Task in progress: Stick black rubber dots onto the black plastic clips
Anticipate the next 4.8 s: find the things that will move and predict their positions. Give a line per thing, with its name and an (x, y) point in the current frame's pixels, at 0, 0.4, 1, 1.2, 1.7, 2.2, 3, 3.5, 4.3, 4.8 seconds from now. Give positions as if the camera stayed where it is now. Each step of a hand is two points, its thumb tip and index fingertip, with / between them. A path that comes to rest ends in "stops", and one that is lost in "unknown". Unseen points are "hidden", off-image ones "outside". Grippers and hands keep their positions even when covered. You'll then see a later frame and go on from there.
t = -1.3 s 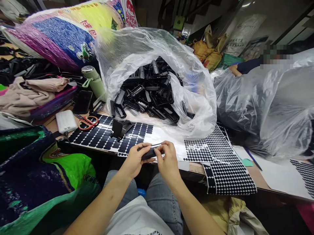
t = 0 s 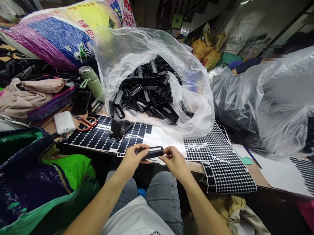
black plastic clip: (150, 152) (150, 150) (150, 149) (149, 149) (143, 150) hidden hidden hidden hidden hidden
black plastic clip: hidden hidden hidden hidden hidden hidden (141, 114) (153, 157) (150, 160) (128, 152)
left hand: (151, 148)/(150, 147) (151, 148)/(151, 147) (148, 145)/(147, 143) (146, 144)/(147, 142) (135, 145)/(135, 144) (1, 157)/outside (141, 117)/(140, 118) (154, 149)/(157, 154) (151, 150)/(153, 156) (125, 147)/(125, 152)
right hand: (161, 156)/(164, 154) (162, 150)/(164, 150) (163, 146)/(163, 148) (163, 145)/(163, 147) (155, 143)/(159, 143) (149, 155)/(150, 157) (173, 155)/(172, 156) (164, 152)/(164, 156) (158, 154)/(158, 157) (144, 134)/(145, 136)

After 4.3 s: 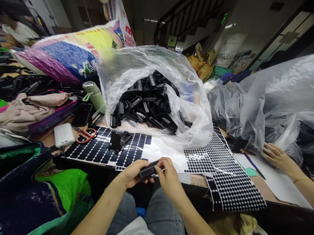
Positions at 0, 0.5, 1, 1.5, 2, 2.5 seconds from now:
black plastic clip: (150, 170) (127, 162) (124, 162) (125, 155) (124, 155) (130, 165)
left hand: (151, 160)/(153, 166) (125, 157)/(124, 163) (120, 164)/(121, 165) (125, 153)/(126, 150) (119, 153)/(125, 152) (132, 156)/(134, 160)
right hand: (158, 164)/(158, 167) (143, 143)/(145, 146) unknown

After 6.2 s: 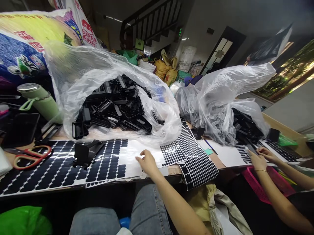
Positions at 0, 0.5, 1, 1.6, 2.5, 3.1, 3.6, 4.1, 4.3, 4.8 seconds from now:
black plastic clip: hidden hidden hidden hidden hidden hidden hidden (137, 146) (136, 153) (138, 158)
sheet of black oblong rubber pads: (86, 164) (84, 164) (81, 163) (84, 164) (103, 165) (106, 160) stops
right hand: (136, 158)/(139, 156) (133, 147)/(136, 142) (181, 142)/(184, 142) (177, 146)/(180, 147) (172, 146)/(174, 138) (160, 128)/(162, 127) (137, 132)/(139, 128) (147, 146)/(147, 141) (163, 140)/(162, 139) (151, 146)/(151, 149)

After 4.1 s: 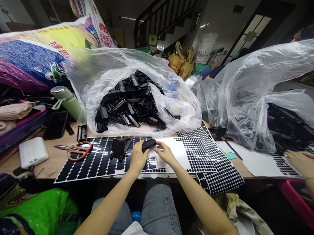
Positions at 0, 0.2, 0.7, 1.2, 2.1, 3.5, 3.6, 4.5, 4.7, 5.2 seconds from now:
black plastic clip: (149, 144) (147, 151) (149, 157) (145, 163) (136, 159) (141, 169) (141, 169) (135, 165) (136, 165) hidden
black plastic clip: hidden hidden (145, 151) (145, 151) (145, 151) (145, 151) (145, 151) (138, 147) (135, 157) (137, 162)
left hand: (147, 147)/(144, 138) (145, 156)/(144, 149) (147, 161)/(147, 152) (148, 166)/(147, 158) (132, 163)/(132, 157) (147, 171)/(146, 161) (147, 172)/(146, 161) (131, 170)/(132, 162) (124, 159)/(132, 158) (137, 156)/(136, 156)
right hand: (158, 145)/(159, 139) (175, 139)/(175, 138) (163, 145)/(162, 148) (154, 158)/(154, 162) (153, 160)/(154, 159) (148, 166)/(148, 170) (148, 166)/(148, 170) (145, 145)/(144, 145) (147, 155)/(148, 155) (168, 139)/(168, 140)

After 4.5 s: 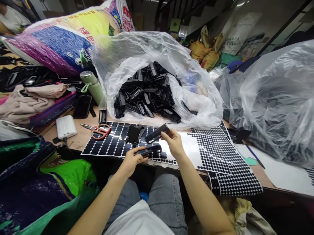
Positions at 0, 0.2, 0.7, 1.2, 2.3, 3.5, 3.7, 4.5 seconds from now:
black plastic clip: (157, 133) (155, 142) (156, 147) (157, 149) (152, 145) (158, 156) (159, 155) (165, 153)
left hand: (144, 155)/(146, 149) (139, 144)/(146, 145) (151, 144)/(150, 144) (153, 144)/(152, 145) (150, 144)/(148, 142) (163, 161)/(165, 150) stops
right hand: (160, 134)/(158, 135) (161, 144)/(162, 144) (182, 132)/(182, 133) (179, 135)/(178, 137) (163, 153)/(166, 151) (164, 154)/(164, 158) stops

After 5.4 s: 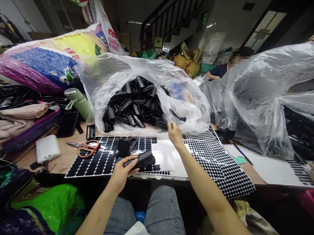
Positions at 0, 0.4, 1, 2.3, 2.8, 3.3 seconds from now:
black plastic clip: (139, 159) (146, 158) hidden hidden hidden hidden
black plastic clip: hidden hidden (148, 160) (138, 162) (139, 164) (141, 166)
left hand: (137, 158)/(138, 157) (143, 156)/(143, 156) (140, 154)/(142, 158) (130, 157)/(132, 160) (131, 157)/(134, 160) (134, 160)/(137, 162)
right hand: (167, 125)/(167, 129) (164, 142)/(165, 146) (165, 146)/(165, 149) (156, 142)/(157, 142) (151, 157)/(153, 159) (154, 160)/(156, 164)

